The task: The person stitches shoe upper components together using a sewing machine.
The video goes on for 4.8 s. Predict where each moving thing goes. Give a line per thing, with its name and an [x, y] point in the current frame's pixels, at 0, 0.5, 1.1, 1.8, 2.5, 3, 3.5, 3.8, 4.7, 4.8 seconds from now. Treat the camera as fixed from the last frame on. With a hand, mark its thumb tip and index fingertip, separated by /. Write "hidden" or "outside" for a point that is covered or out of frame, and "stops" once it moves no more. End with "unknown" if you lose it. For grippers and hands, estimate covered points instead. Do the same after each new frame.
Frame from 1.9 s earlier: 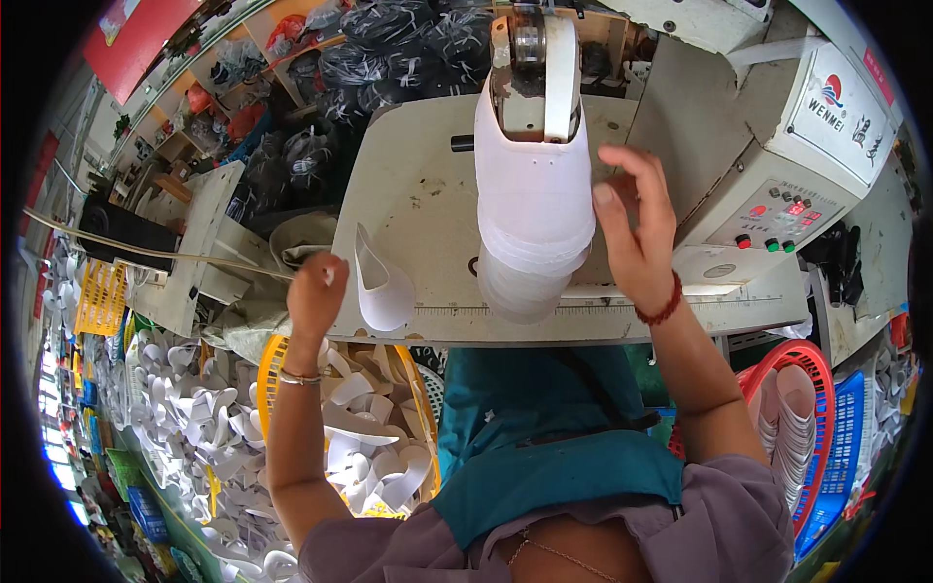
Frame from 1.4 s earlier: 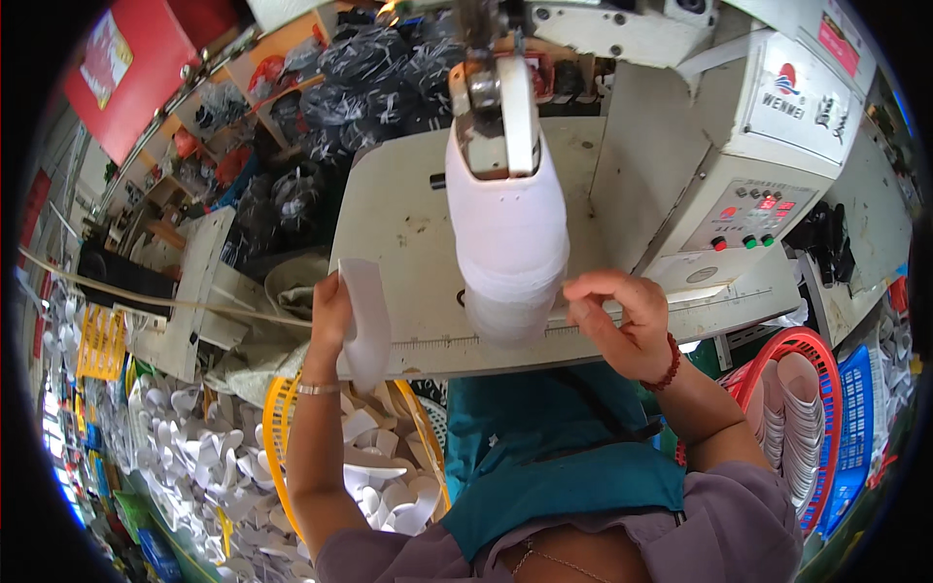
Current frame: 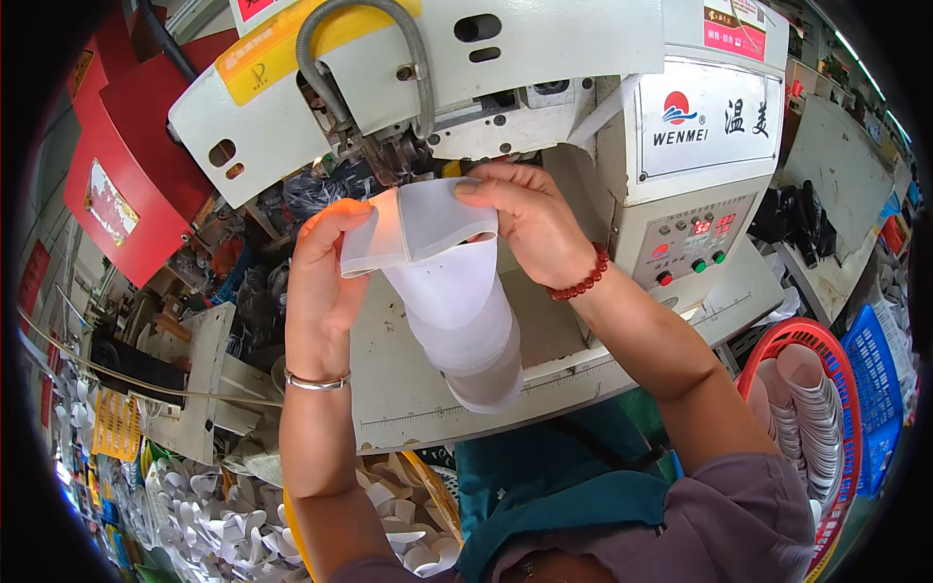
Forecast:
white shoe upper: [426, 245] [428, 242] [433, 249] [448, 273] [450, 286] [454, 293] [455, 292] [460, 302] [457, 310] [457, 310]
left hand: [351, 208]/[362, 204] [355, 190]/[369, 191] [356, 188]/[371, 195] [373, 194]/[389, 194] [380, 199]/[405, 187] [385, 204]/[406, 194] [378, 208]/[409, 191] [388, 238]/[436, 228] [408, 258]/[421, 254] [405, 256]/[415, 259]
right hand: [468, 186]/[457, 198] [467, 169]/[457, 176] [466, 163]/[461, 174] [475, 178]/[460, 195] [456, 172]/[453, 203] [457, 187]/[459, 202] [458, 191]/[453, 197] [475, 221]/[475, 211] [574, 377]/[565, 348] [590, 371]/[580, 354]

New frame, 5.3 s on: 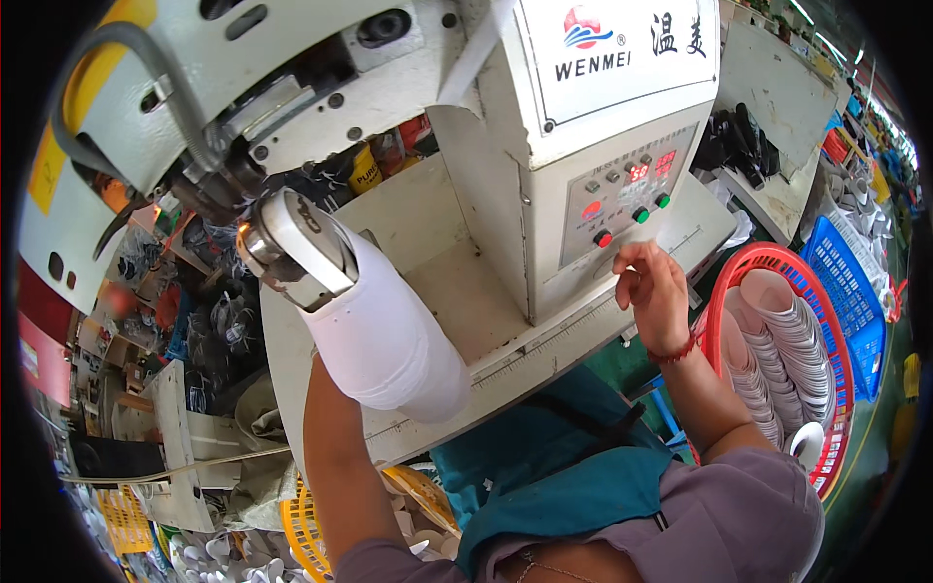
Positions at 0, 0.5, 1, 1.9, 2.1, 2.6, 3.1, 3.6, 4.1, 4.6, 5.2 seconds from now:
stack of white shoe uppers: [391, 367] [391, 367] [400, 371] [401, 360] [395, 357] [403, 350] [408, 350] [415, 348] [399, 351] [395, 348] [396, 356]
left hand: [323, 239]/[331, 233] [322, 313]/[330, 293] [269, 290]/[298, 257] [273, 330]/[298, 284] [261, 307]/[295, 266] [256, 305]/[291, 259] [260, 319]/[283, 274] [244, 314]/[277, 263] [267, 334]/[294, 283] [284, 334]/[308, 287] [266, 334]/[305, 284]
right hand: [657, 244]/[624, 254] [657, 217]/[627, 247] [616, 285]/[594, 323] [489, 356]/[470, 360] [449, 326]/[432, 315] [416, 305]/[407, 294] [437, 289]/[416, 313] [415, 300]/[394, 310] [438, 335]/[416, 318] [418, 350]/[407, 342] [408, 388]/[382, 323]

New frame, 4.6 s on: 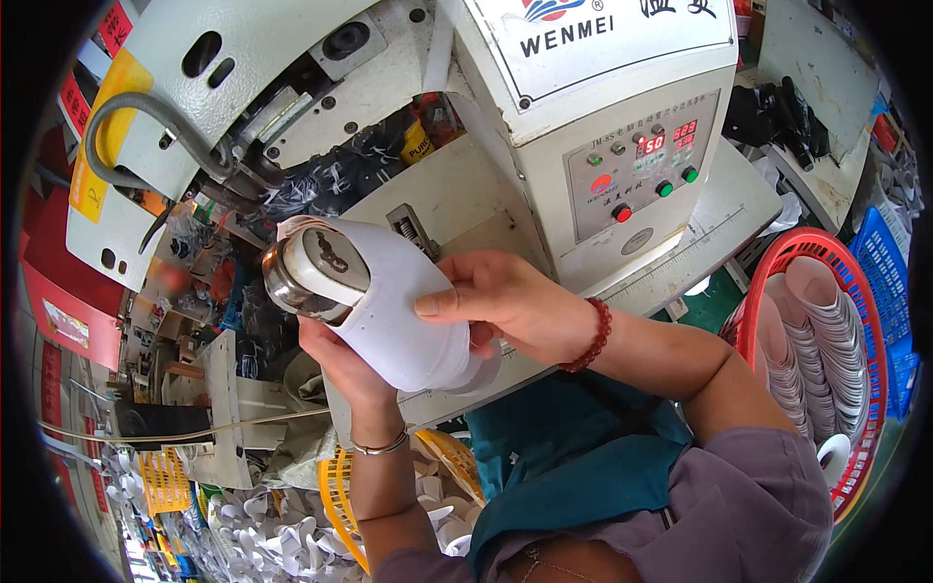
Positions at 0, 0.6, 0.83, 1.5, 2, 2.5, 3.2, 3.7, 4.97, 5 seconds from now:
stack of white shoe uppers: [402, 315] [400, 318] [400, 317] [399, 322] [383, 314] [368, 320] [320, 322] [282, 402] [328, 382] [328, 382]
stack of white shoe uppers: [474, 373] [474, 373] [474, 373] [474, 373] [474, 373] [474, 373] [474, 373] [474, 373] [430, 332] [431, 333]
left hand: [312, 303]/[336, 260] [296, 303]/[333, 258] [296, 299]/[332, 256] [293, 300]/[330, 258] [289, 295]/[315, 246] [270, 316]/[287, 253] [234, 383]/[236, 315] [237, 444]/[223, 395] [340, 324]/[357, 277] [341, 325]/[357, 277]
right hand: [427, 317]/[424, 310] [411, 352]/[400, 292] [417, 355]/[400, 292] [414, 358]/[406, 311] [406, 338]/[389, 292] [396, 360]/[372, 290] [391, 377]/[335, 278] [443, 384]/[418, 354] [454, 297]/[431, 285] [454, 297]/[431, 287]

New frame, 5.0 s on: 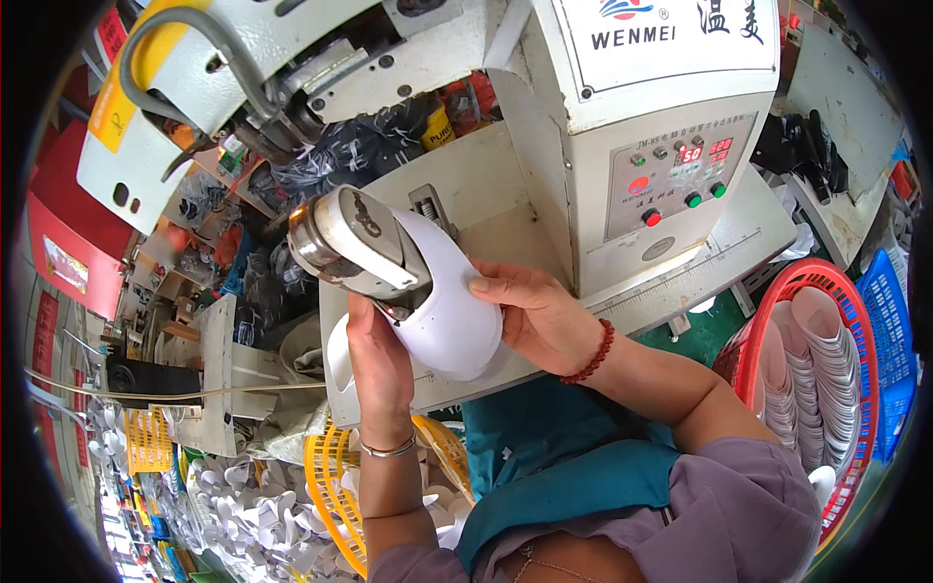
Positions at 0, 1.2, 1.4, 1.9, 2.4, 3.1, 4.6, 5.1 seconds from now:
left hand: [356, 296]/[376, 251] [362, 296]/[377, 243] [360, 297]/[374, 243] [363, 316]/[371, 249] [371, 315]/[369, 247] [385, 302]/[367, 244] [397, 306]/[378, 240] [396, 314]/[381, 251]
right hand: [477, 280]/[452, 269] [460, 305]/[440, 290] [460, 272]/[443, 270] [477, 264]/[448, 259] [469, 255]/[445, 257] [458, 319]/[443, 290] [448, 329]/[429, 300] [449, 330]/[432, 297]

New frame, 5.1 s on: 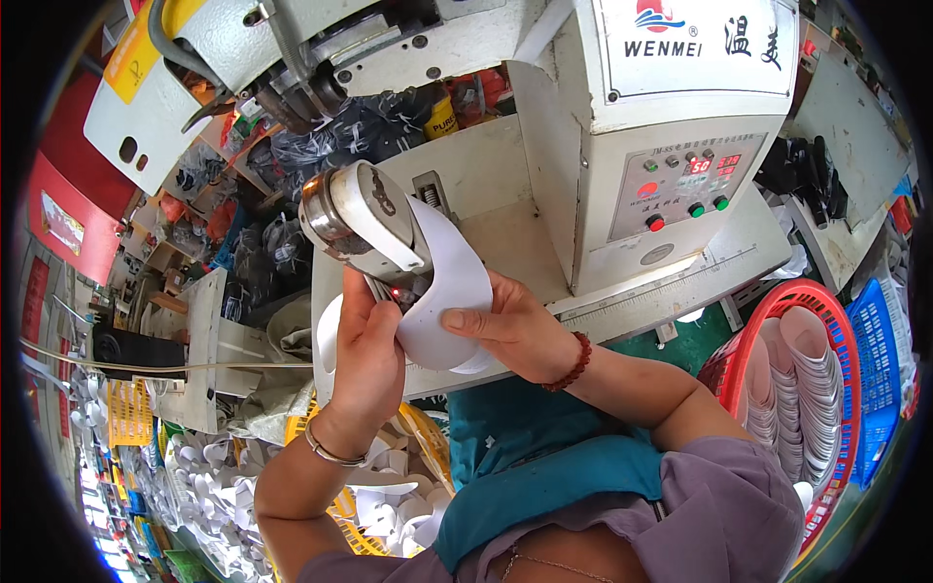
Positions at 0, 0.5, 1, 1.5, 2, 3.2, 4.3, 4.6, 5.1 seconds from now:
stack of white shoe uppers: [445, 299] [446, 297] [439, 290] [446, 289] [448, 287] [420, 298] [387, 267] [310, 281] [283, 365]
left hand: [396, 298]/[385, 233] [391, 275]/[387, 222] [382, 281]/[378, 222] [386, 276]/[368, 211] [384, 278]/[361, 211] [370, 278]/[354, 213] [309, 291]/[292, 214] [222, 353]/[222, 267] [228, 394]/[224, 352]
right hand: [448, 317]/[433, 284] [447, 306]/[427, 271] [454, 295]/[421, 280] [469, 257]/[444, 248] [468, 236]/[438, 235] [433, 311]/[410, 279] [426, 301]/[391, 241] [411, 358]/[348, 266] [439, 380]/[407, 357]

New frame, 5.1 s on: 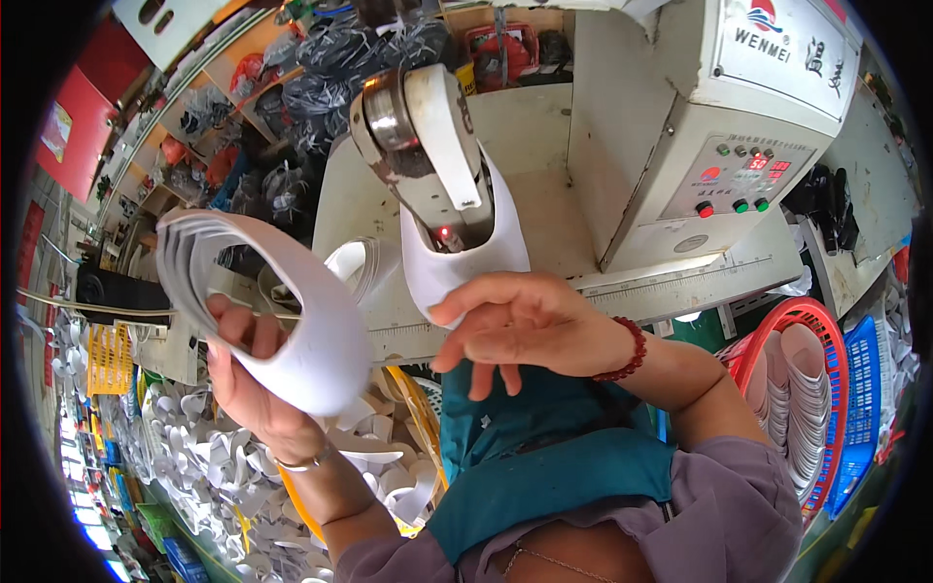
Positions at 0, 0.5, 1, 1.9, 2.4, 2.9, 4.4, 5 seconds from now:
stack of white shoe uppers: [284, 313] [331, 282] [356, 260] [360, 272] stops
stack of white shoe uppers: [466, 265] [466, 265] [466, 265] [492, 269] [492, 280] [478, 287] [488, 283] [514, 268]
left hand: [215, 345]/[216, 294] [352, 286]/[339, 276] [358, 271]/[350, 254] [420, 279]/[398, 219] [447, 293]/[402, 216] [394, 264]/[425, 236] [427, 303]/[409, 244] [439, 308]/[424, 241]
right hand: [476, 344]/[437, 315] [552, 293]/[532, 298] [556, 238]/[541, 229] [523, 244]/[490, 221] [510, 270]/[485, 225] [511, 278]/[474, 233] [526, 227]/[489, 218] [537, 200]/[488, 200]

